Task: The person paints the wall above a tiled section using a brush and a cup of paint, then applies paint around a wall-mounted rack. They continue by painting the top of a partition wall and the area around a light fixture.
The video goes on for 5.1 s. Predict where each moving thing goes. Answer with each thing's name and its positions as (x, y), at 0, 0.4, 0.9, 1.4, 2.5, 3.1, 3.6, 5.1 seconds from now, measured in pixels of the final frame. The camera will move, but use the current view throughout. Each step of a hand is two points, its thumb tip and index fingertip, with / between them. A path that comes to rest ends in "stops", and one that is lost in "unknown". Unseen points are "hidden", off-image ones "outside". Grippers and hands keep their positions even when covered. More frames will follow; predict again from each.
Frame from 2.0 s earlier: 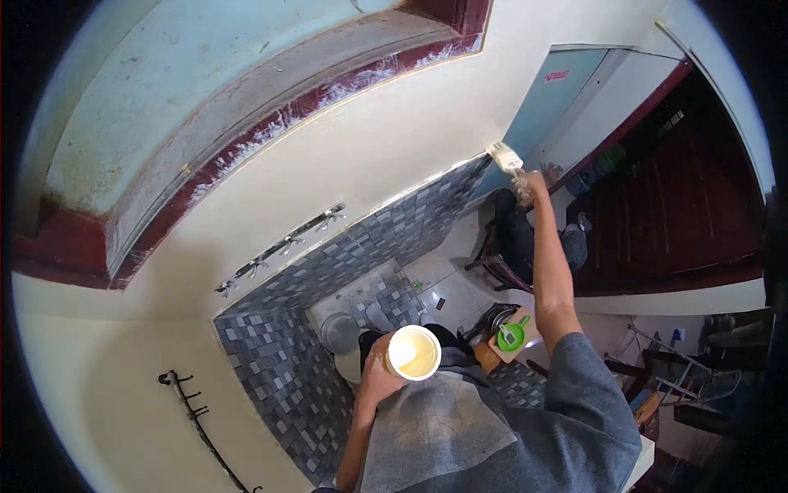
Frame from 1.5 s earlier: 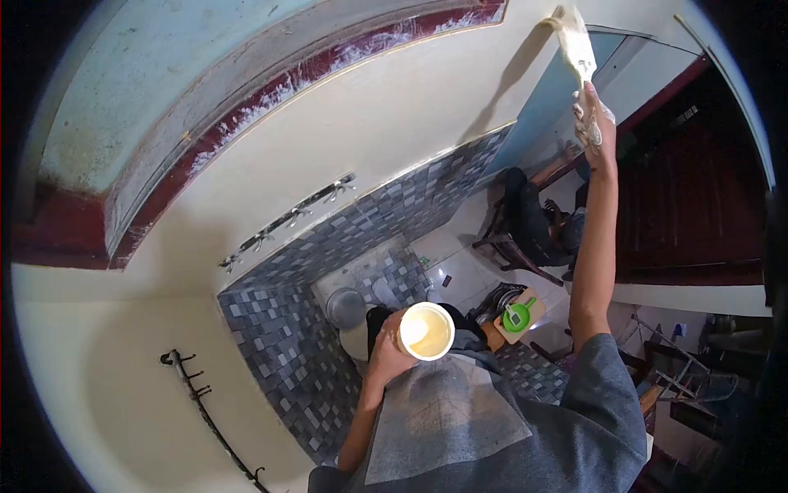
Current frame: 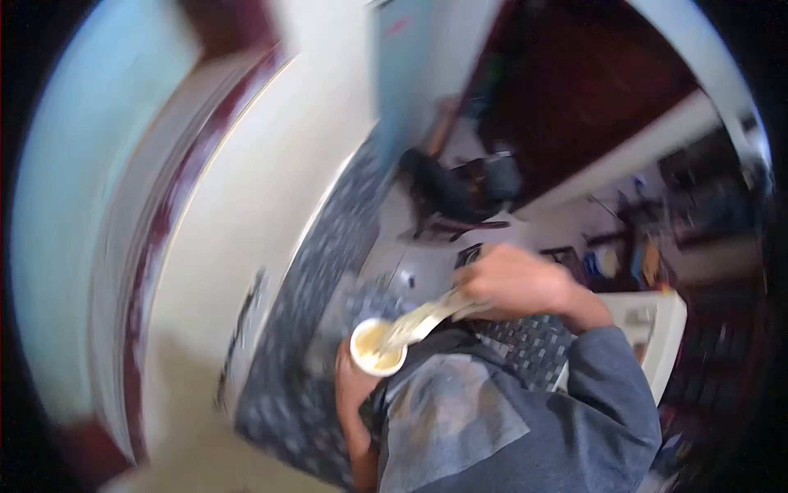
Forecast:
paint-covered flat paintbrush: (422, 320) (487, 334) (511, 387) (482, 367) (334, 135) (367, 227) (383, 251) (293, 243)
white plastic cup of cream paint: (378, 348) (424, 330) (466, 357) (442, 333) (354, 345) (349, 336) (366, 322) (366, 336)
left hand: (391, 362)/(364, 334) (423, 358)/(422, 313) (452, 377)/(476, 343) (438, 352)/(448, 327) (374, 359)/(342, 340) (367, 350)/(339, 328) (378, 342)/(360, 310) (385, 351)/(357, 330)
right hand: (480, 305)/(471, 296) (513, 337)/(518, 334) (523, 403)/(525, 402) (502, 396)/(506, 392) (355, 153)/(354, 173) (389, 239)/(392, 251) (401, 273)/(398, 282) (328, 262)/(333, 262)

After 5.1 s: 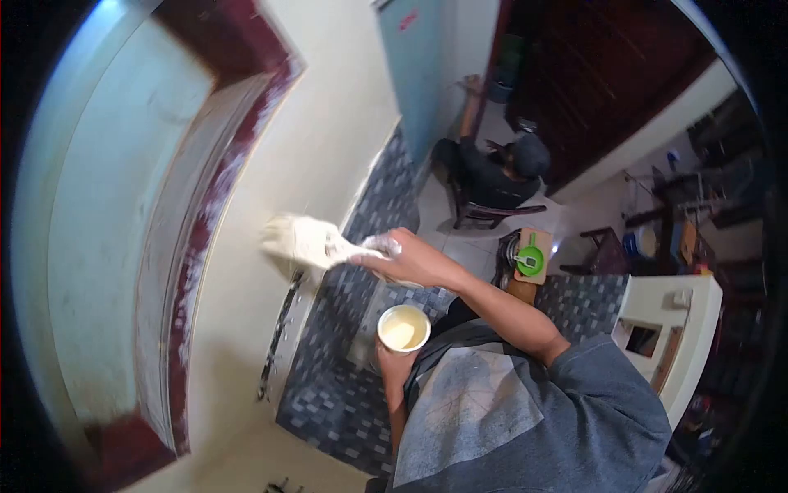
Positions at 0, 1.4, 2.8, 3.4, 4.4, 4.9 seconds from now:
paint-covered flat paintbrush: (325, 246) (575, 387) hidden hidden hidden hidden
white plastic cup of cream paint: (404, 329) (531, 364) hidden hidden hidden hidden
left hand: (422, 343)/(395, 324) (525, 380)/(543, 348) unknown
right hand: (359, 262)/(365, 261) (575, 392)/(581, 386) (641, 402)/(644, 403) (641, 406)/(641, 406) (647, 422)/(643, 415) (634, 439)/(634, 437)

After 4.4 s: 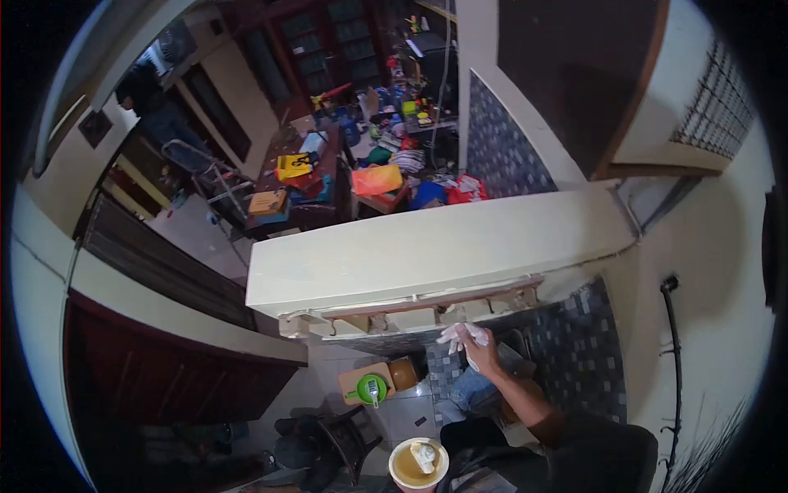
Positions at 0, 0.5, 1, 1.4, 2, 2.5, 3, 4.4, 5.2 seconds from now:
paint-covered flat paintbrush: hidden hidden hidden hidden (429, 470) outside outside outside outside
white plastic cup of cream paint: hidden hidden hidden hidden (423, 478) outside outside outside outside
right hand: (456, 328)/(450, 336) (488, 346)/(484, 336) (522, 350)/(516, 341) (536, 347)/(530, 334) (464, 371)/(453, 360) (347, 480)/(350, 483) outside outside outside

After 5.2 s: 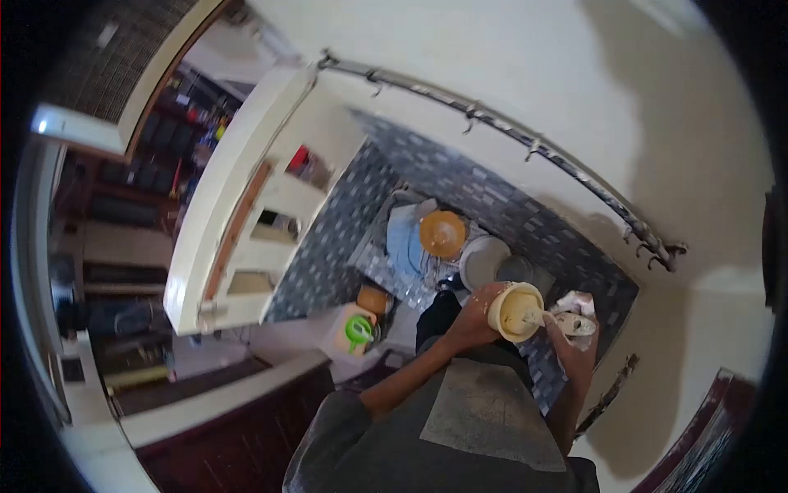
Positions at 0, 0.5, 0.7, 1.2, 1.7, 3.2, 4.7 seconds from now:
paint-covered flat paintbrush: (543, 319) (501, 328) (481, 331) (392, 279) (322, 224) (307, 234) (355, 225)
white plastic cup of cream paint: (516, 312) (479, 328) (462, 326) (392, 278) (330, 231) (320, 226) (291, 234)
left hand: (513, 330)/(511, 288) (483, 340)/(472, 311) (467, 334)/(451, 312) (396, 290)/(378, 261) (332, 242)/(319, 213) (325, 239)/(308, 212) (303, 246)/(277, 227)
right hand: (546, 324)/(564, 308) (511, 322)/(516, 311) (491, 328)/(497, 314) (399, 277)/(410, 266) (331, 220)/(341, 220) (314, 262)/(315, 239) (372, 219)/(396, 202)

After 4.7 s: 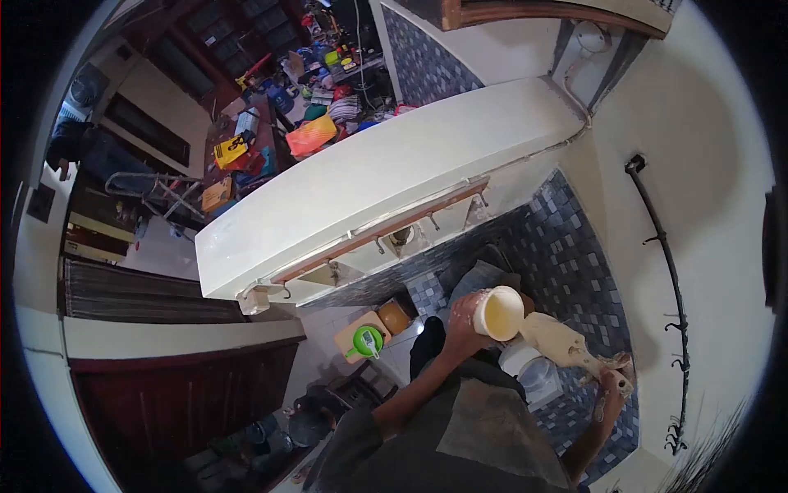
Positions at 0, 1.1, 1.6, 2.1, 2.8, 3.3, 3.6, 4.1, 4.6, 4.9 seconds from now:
paint-covered flat paintbrush: (569, 349) (556, 353) (575, 364) (566, 356) (552, 353) (580, 361) (579, 358) (591, 367) (601, 398) (611, 416)
white plastic cup of cream paint: (499, 313) (517, 323) (509, 315) (510, 315) (520, 330) (516, 327) (516, 320) (518, 337) (557, 378) (567, 395)
left hand: (499, 330)/(488, 295) (511, 332)/(509, 302) (507, 329)/(503, 295) (512, 325)/(504, 294) (511, 332)/(517, 306) (512, 331)/(516, 302) (508, 328)/(512, 297) (515, 344)/(518, 315) (558, 391)/(557, 361) (568, 405)/(568, 378)
right hand: (608, 373)/(619, 361) (572, 385)/(578, 384) (599, 399)/(614, 392) (587, 395)/(600, 387) (603, 358)/(594, 359) (625, 376)/(617, 376) (626, 375)/(617, 375) (637, 384)/(624, 382) (622, 432)/(618, 418) (625, 448)/(628, 438)

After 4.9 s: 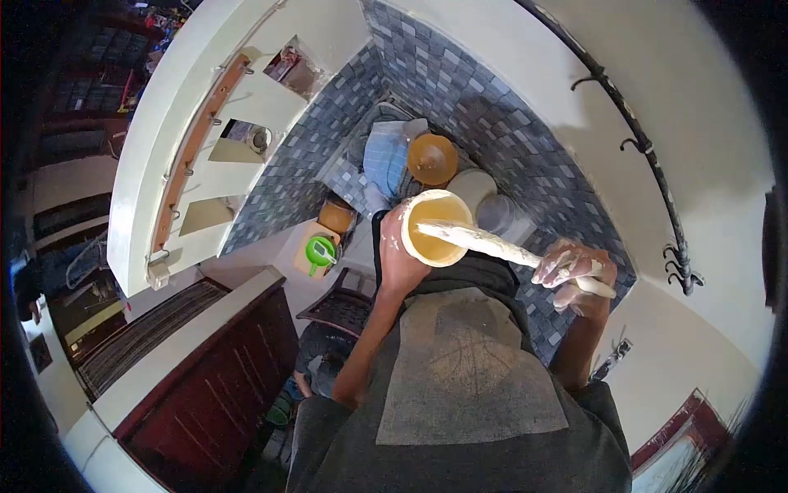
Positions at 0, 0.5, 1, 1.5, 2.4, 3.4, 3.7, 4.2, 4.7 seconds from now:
paint-covered flat paintbrush: (499, 246) (535, 262) (552, 276) (529, 283) (524, 285) (525, 274) (490, 244) (440, 167) outside
white plastic cup of cream paint: (436, 228) (448, 231) (439, 227) (453, 246) (444, 250) (435, 239) (402, 221) (305, 154) (254, 140)
left hand: (449, 242)/(421, 203) (460, 244)/(428, 209) (457, 245)/(424, 208) (462, 260)/(440, 221) (458, 266)/(428, 226) (452, 252)/(426, 215) (417, 226)/(398, 192) (331, 165)/(293, 139) (271, 151)/(244, 132)
right hand: (553, 307)/(557, 284) (576, 323)/(582, 303) (593, 336)/(594, 312) (556, 342)/(563, 321) (568, 321)/(587, 307) (575, 321)/(589, 295) (552, 285)/(558, 262) (515, 206)/(520, 187) unknown

